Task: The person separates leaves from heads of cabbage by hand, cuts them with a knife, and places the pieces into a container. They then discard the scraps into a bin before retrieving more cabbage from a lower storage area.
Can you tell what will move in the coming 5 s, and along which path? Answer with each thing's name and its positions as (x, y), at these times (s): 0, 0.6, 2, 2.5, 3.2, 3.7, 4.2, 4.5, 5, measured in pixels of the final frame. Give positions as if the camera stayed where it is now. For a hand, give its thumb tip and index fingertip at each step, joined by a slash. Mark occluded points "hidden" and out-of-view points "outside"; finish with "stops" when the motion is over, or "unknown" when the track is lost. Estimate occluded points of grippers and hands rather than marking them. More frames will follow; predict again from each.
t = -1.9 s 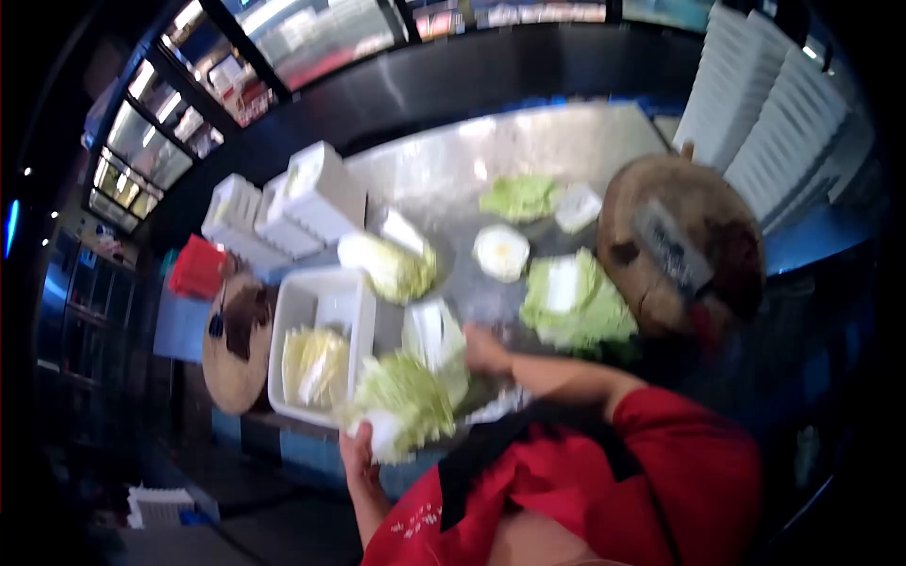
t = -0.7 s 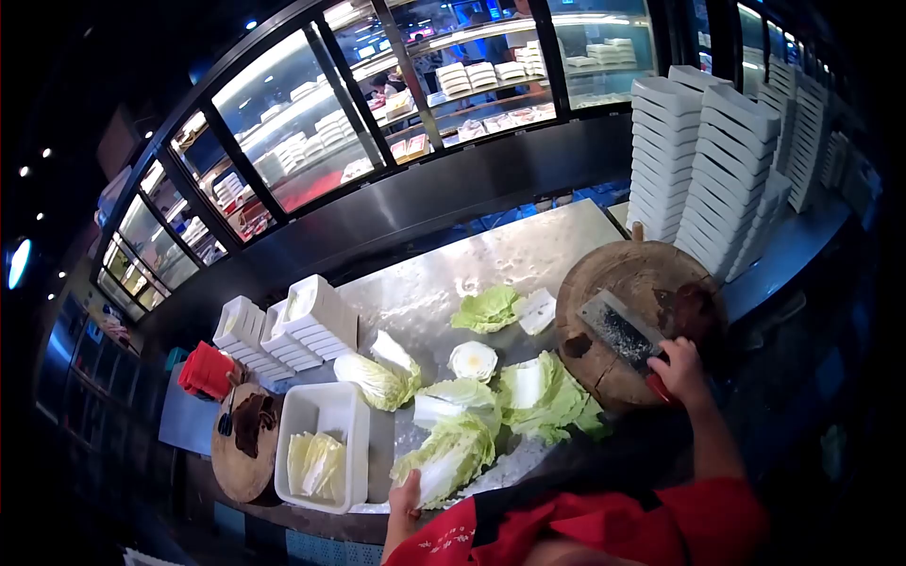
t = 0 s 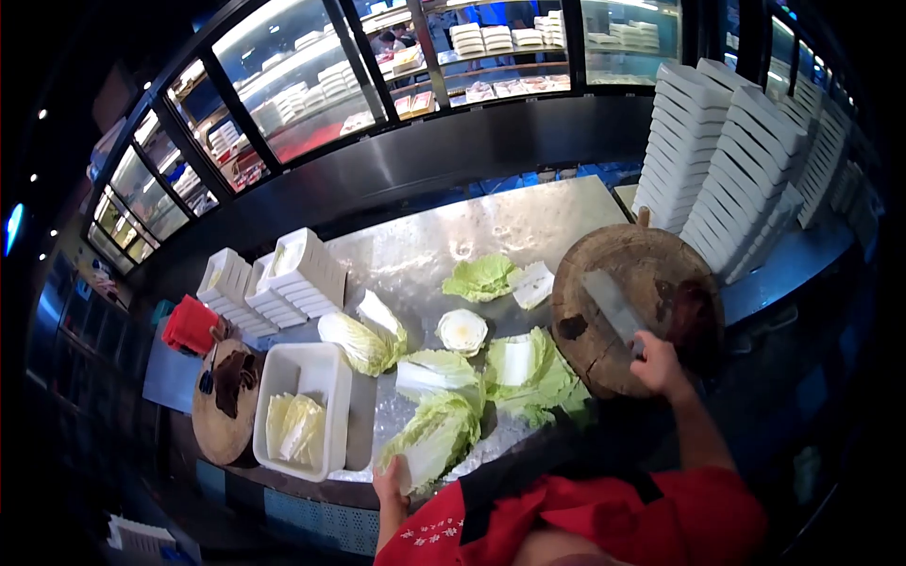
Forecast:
cleaver with red handle: (614, 308) (555, 275) (460, 418) (454, 423) (493, 417) (496, 428) (438, 409) (477, 390) (420, 409)
bunch of green cabbage leaves: (432, 441) (446, 441) (447, 455) (449, 455) (305, 385) (311, 379) stops
large pale green cabbage leaf: (437, 375) (437, 375) (437, 375) (437, 375) (437, 375) (423, 386) (392, 424) (402, 430) (402, 446)
left hand: (397, 456)/(390, 454) (413, 470)/(404, 460) (417, 483)/(414, 474) (421, 476)/(411, 470) (322, 382)/(308, 375) (394, 408)/(388, 402) (380, 452)/(370, 451) (383, 462)/(373, 458) (395, 460)/(385, 452)
right hand: (635, 364)/(634, 346) (584, 342)/(577, 327) (486, 443)/(494, 439) (480, 441)/(485, 440) (521, 445)/(531, 445) (524, 457)/(533, 457) (473, 445)/(484, 445) (498, 426)/(508, 428) (448, 435)/(459, 433)

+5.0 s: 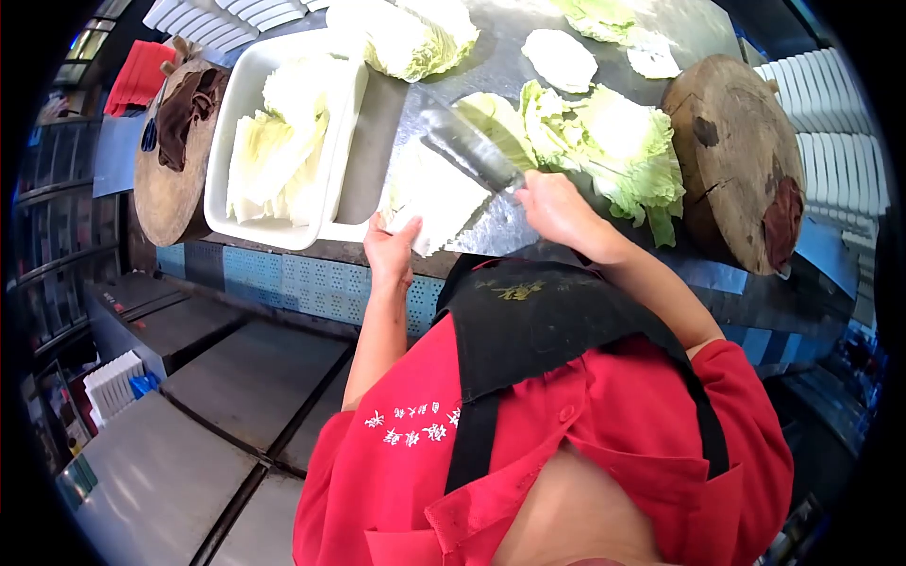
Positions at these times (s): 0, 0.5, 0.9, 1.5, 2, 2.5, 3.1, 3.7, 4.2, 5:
cleaver with red handle: (470, 144) (569, 122) (722, 132) (754, 166) (750, 160) (753, 170) stops
napa cabbage head: (386, 35) (386, 35) (386, 35) (386, 35) (386, 35) (386, 35) (386, 35) (384, 27) (385, 31) (451, 109)
large pale green cabbage leaf: (432, 195) (457, 170) (533, 140) (704, 10) (705, 68) hidden hidden hidden hidden hidden
left hand: (419, 217)/(403, 201) (422, 198)/(410, 194) (484, 179)/(481, 180) outside (677, 48)/(693, 53) (507, 185)/(500, 145) (497, 82)/(507, 78) (409, 46)/(363, 60) (410, 37)/(388, 46) (438, 89)/(427, 99)
right hand: (519, 195)/(533, 196) (606, 201)/(608, 213) (727, 205)/(722, 213) (760, 222)/(772, 230) (757, 204)/(771, 200) (566, 164)/(579, 132) (615, 99)/(611, 81) (632, 113)/(638, 97) (437, 19)/(446, 22) (475, 110)/(490, 75)

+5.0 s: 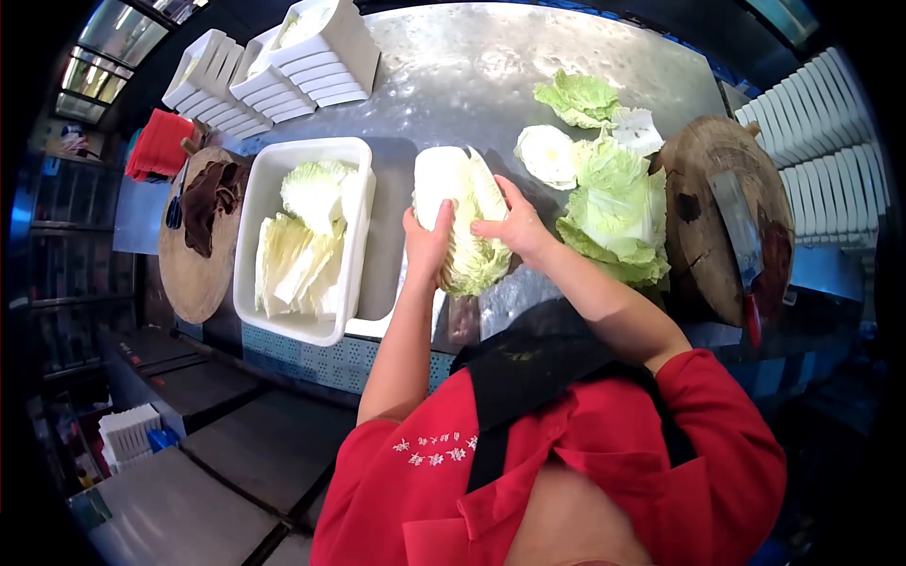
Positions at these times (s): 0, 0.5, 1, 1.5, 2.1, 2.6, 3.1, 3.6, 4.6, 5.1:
napa cabbage head: (453, 219) (446, 248) (450, 262) (430, 267) (477, 261) (463, 263) (469, 271) (491, 277) (458, 266) (483, 259)
bunch of pale yellow cabbage leaves: hidden (501, 239) (517, 234) (533, 230) (510, 262) (516, 262) (514, 261) (517, 268) (514, 261) (520, 259)
left hand: (440, 202)/(432, 207) (412, 250)/(450, 233) (436, 240)/(442, 231) (398, 272)/(416, 242) (447, 249)/(448, 228) (455, 270)/(452, 238) (454, 277)/(448, 245) (474, 262)/(469, 239) (414, 257)/(452, 217) (446, 230)/(461, 214)
right hand: (473, 224)/(486, 184) (489, 232)/(494, 213) (471, 264)/(473, 220) (551, 250)/(544, 207) (503, 278)/(510, 220) (513, 275)/(518, 227) (521, 275)/(521, 233) (505, 289)/(514, 227) (520, 255)/(503, 223) (512, 265)/(513, 219)

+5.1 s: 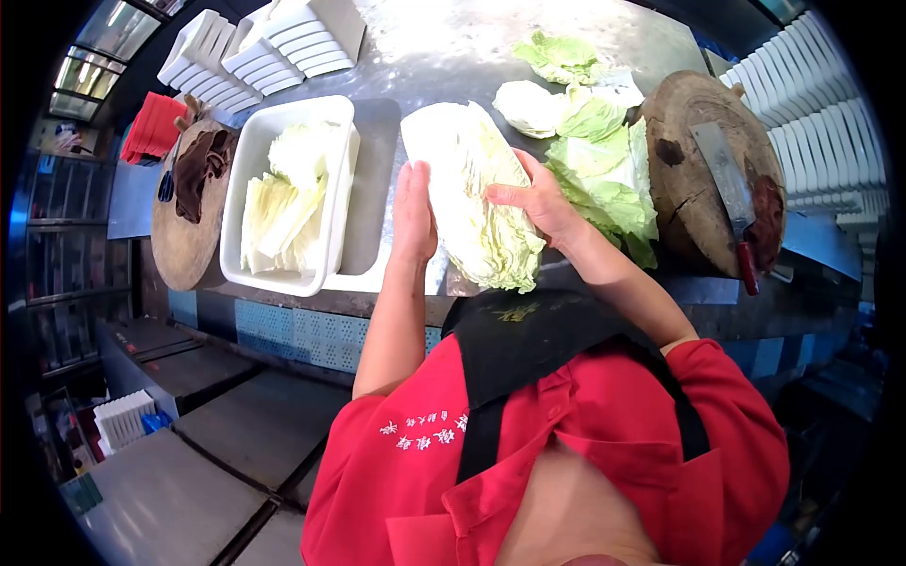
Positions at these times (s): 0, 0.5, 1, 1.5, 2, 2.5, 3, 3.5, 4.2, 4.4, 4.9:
cleaver with red handle: (723, 177) (723, 177) (723, 177) (723, 177) (723, 177) (720, 171) (719, 141) (484, 210) (537, 170) (533, 171) (564, 151)
napa cabbage head: (460, 195) (449, 187) (448, 178) (423, 98) (411, 122) (411, 122) (411, 122) (411, 122) (411, 122) (411, 122) (419, 123)
bunch of pale yellow cabbage leaves: (495, 191) (502, 188) (500, 180) (590, 184) (502, 224) (434, 227) (453, 232) (459, 240) (263, 220) stops
left hand: (420, 165)/(438, 155) (421, 173)/(455, 158) (429, 171)/(454, 156) (420, 86)/(375, 74) (463, 209)/(455, 194) (410, 255)/(398, 247) (435, 271)/(415, 258) (440, 272)/(421, 260) (253, 245)/(228, 241) (355, 150)/(343, 154) (437, 128)/(417, 129)
right hand: (486, 192)/(489, 156) (502, 173)/(502, 144) (511, 176)/(508, 138) (625, 178)/(596, 134) (653, 156)/(639, 152) (733, 229)/(746, 208) (725, 216)/(721, 212) (550, 251)/(558, 249) (556, 221)/(567, 227) (567, 215)/(575, 224) (599, 213)/(602, 224)

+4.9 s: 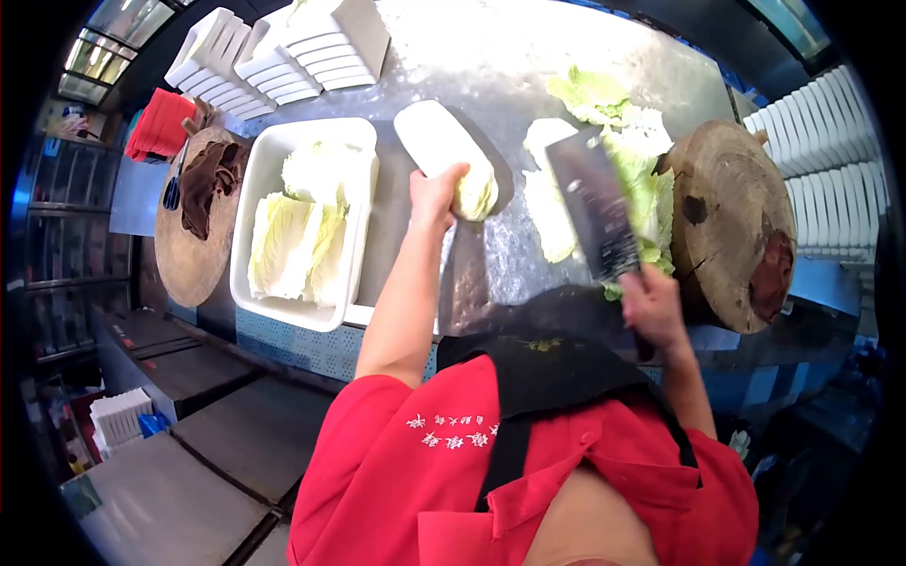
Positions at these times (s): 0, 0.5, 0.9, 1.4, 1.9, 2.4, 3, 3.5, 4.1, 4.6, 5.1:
cleaver with red handle: (595, 205) (733, 207) (729, 214) (729, 214) (729, 214) (729, 214) (729, 214) (729, 214) (729, 214) (727, 216) (739, 207)
napa cabbage head: (446, 158) (467, 230) (478, 241) (467, 252) (468, 239) (504, 246) (493, 224) stops
bunch of whitish inner cabbage leaves: hidden hidden hidden hidden (521, 274) (610, 282) (619, 283) (578, 288) (551, 295) (560, 344) (518, 299)
left hand: (465, 166)/(442, 162) (467, 258)/(459, 229) (475, 274)/(462, 234) (441, 254)/(442, 238) (437, 253)/(423, 232) (453, 248)/(433, 220) (350, 222)/(327, 203) (560, 265)/(540, 224) (483, 293)/(465, 243) (507, 355)/(505, 354) (487, 336)/(476, 319)
right hand: (624, 277)/(626, 287) (735, 257)/(747, 254) (511, 216)/(530, 181) (488, 227)/(507, 211) (554, 264)/(555, 254) (657, 244)/(653, 232) (642, 228)/(637, 221) (563, 216)/(554, 199) (613, 296)/(606, 265) (733, 286)/(748, 271) (749, 272)/(754, 253)

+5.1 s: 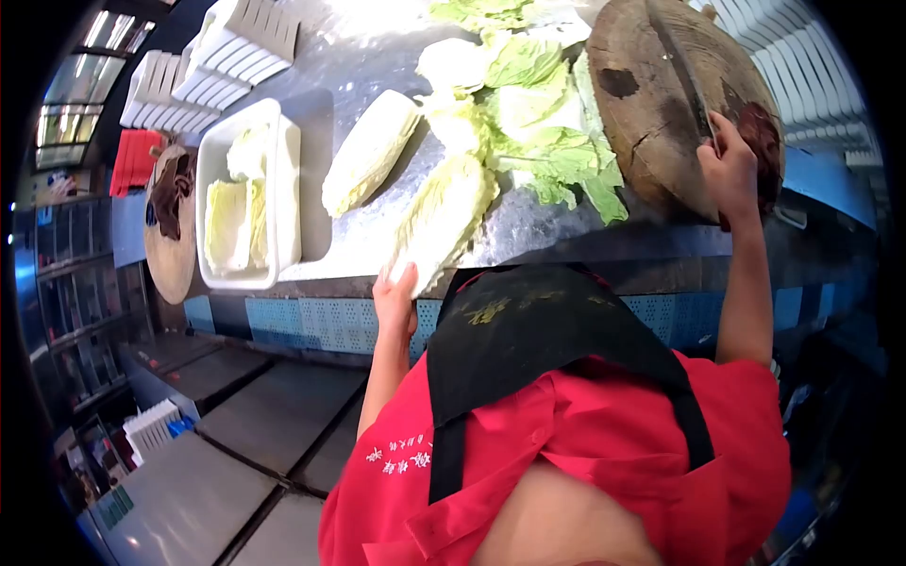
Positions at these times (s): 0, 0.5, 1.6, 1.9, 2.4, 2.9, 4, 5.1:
cleaver with red handle: (682, 74) (456, 203) (360, 128) (350, 133) (350, 119) (661, 65) (667, 77) (667, 77)
napa cabbage head: (371, 151) (371, 151) (372, 141) (366, 157) (320, 191) (414, 108) (387, 98) (408, 170)
cut yellow-green cabbage leaf tips: (456, 123) (456, 123) (456, 123) (456, 123) (456, 123) (456, 123) (446, 148) (483, 211)
left hand: (415, 265)/(406, 252) (414, 251)/(408, 241) (383, 195)/(339, 162) (380, 189)/(345, 160) (341, 199)/(318, 188) (424, 141)/(389, 107) (382, 116)/(385, 69) (404, 201)/(414, 147)
right hand: (708, 139)/(710, 116) (520, 237)/(530, 235) (417, 167)/(416, 163) (392, 164)/(394, 162) (404, 156)/(412, 159) (672, 119)/(689, 120) (431, 127)/(448, 96) (453, 224)/(512, 192)

